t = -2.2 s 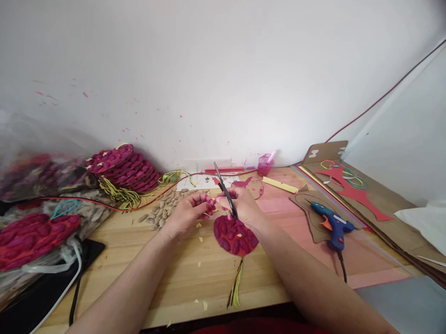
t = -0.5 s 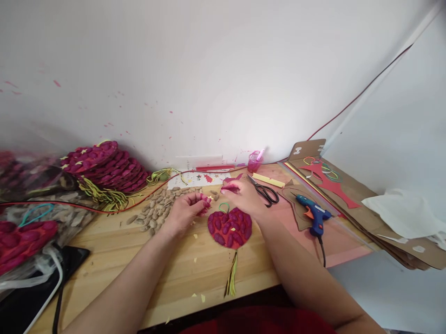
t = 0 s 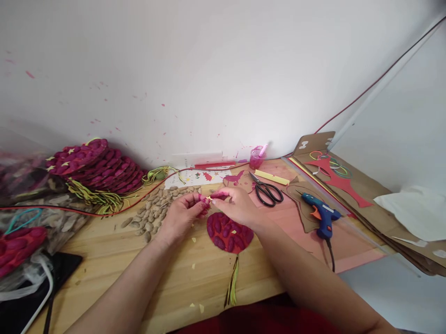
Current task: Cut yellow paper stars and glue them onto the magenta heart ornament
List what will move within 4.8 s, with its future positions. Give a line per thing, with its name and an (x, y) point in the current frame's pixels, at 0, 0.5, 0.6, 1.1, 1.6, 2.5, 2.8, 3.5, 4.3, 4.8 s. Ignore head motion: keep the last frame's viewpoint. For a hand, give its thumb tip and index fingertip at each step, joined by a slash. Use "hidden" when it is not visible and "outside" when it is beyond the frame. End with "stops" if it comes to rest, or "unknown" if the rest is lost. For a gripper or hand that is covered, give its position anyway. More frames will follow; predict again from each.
left hand: (211, 200)/(207, 201) (210, 201)/(206, 202) (210, 201)/(206, 202) (212, 200)/(208, 201) (203, 189)/(207, 185) (203, 180)/(210, 180) (209, 178)/(211, 178) (205, 183)/(203, 186) (195, 179)/(198, 181) (208, 172)/(211, 174)
right hand: (214, 199)/(210, 198) (211, 198)/(209, 198) (211, 198)/(210, 198) (213, 198)/(212, 200) (225, 195)/(222, 195) (224, 195)/(222, 197) (224, 195)/(222, 196) (226, 191)/(225, 192) (226, 188)/(225, 189) (226, 187)/(225, 188)

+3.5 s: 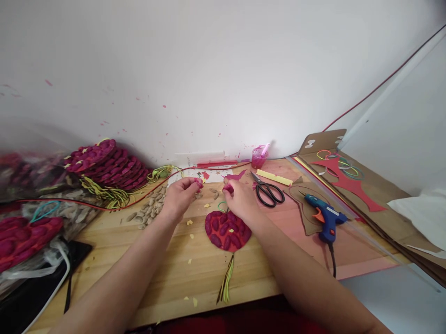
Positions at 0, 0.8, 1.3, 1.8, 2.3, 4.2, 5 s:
magenta heart ornament with tassel: (228, 231) (228, 231) (228, 231) (228, 231) (228, 231) (192, 239) (239, 234)
small yellow paper star: hidden hidden hidden (214, 189) (212, 192) hidden (266, 158)
left hand: (204, 181)/(203, 185) (196, 178)/(199, 180) (209, 172)/(212, 173) (215, 189)/(211, 189) (213, 191)/(210, 193) (181, 255)/(184, 250) (209, 243)/(204, 220)
right hand: (226, 191)/(225, 191) (225, 187)/(225, 189) (225, 186)/(224, 187) (216, 189)/(217, 191) (211, 192)/(214, 194) unknown

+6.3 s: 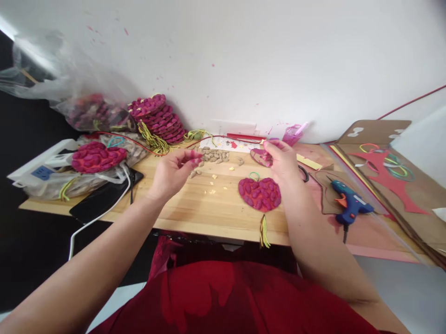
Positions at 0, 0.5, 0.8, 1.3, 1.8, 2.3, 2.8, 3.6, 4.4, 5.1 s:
small yellow paper star: (263, 141) (251, 151) (247, 152) (241, 153) (240, 151) (242, 153) stops
left hand: (202, 158)/(203, 158) (242, 152)/(245, 155) (239, 167)/(236, 175) (241, 154)/(238, 155) (242, 152)/(238, 155) (243, 153)/(241, 155) (246, 156)/(243, 156) stops
right hand: (262, 142)/(266, 146) (251, 150)/(253, 153) (247, 152)/(249, 155) (241, 154)/(242, 157) (240, 152)/(242, 156) (243, 153)/(246, 156) (246, 157)/(247, 159) (243, 153)/(244, 158) (246, 156)/(247, 158) (242, 154)/(246, 159)

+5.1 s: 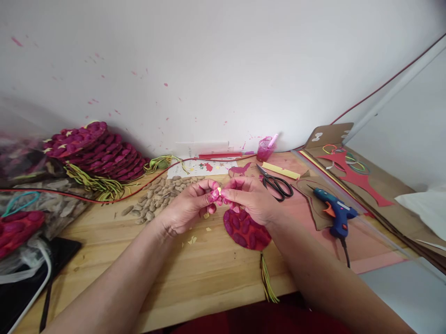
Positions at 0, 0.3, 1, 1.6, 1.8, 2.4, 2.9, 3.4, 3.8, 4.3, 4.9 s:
right hand: (220, 192)/(226, 194) (224, 187)/(228, 191) (221, 187)/(223, 191) (219, 190)/(224, 193) (219, 191)/(223, 192) (223, 190)/(223, 187) (222, 187)/(222, 185) (219, 186)/(221, 188) (219, 186)/(221, 191) (219, 189)/(220, 194) (217, 192)/(219, 191)

